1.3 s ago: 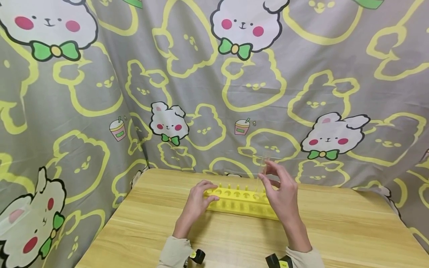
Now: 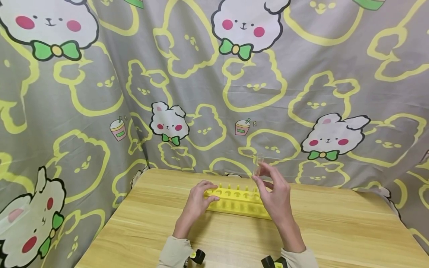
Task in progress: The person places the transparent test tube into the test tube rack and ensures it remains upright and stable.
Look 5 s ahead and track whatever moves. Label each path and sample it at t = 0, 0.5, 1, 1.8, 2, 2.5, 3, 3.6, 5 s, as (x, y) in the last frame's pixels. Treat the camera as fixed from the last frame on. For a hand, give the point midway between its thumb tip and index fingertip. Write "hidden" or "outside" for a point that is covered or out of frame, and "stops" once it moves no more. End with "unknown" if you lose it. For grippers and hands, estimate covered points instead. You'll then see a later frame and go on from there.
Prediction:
transparent test tube: (256, 176) (254, 175) (253, 175) (252, 176) (252, 176) (251, 177) (249, 177) (249, 178) (247, 180)
right hand: (256, 171) (255, 172) (254, 172) (252, 173) (252, 173) (251, 173) (250, 174) stops

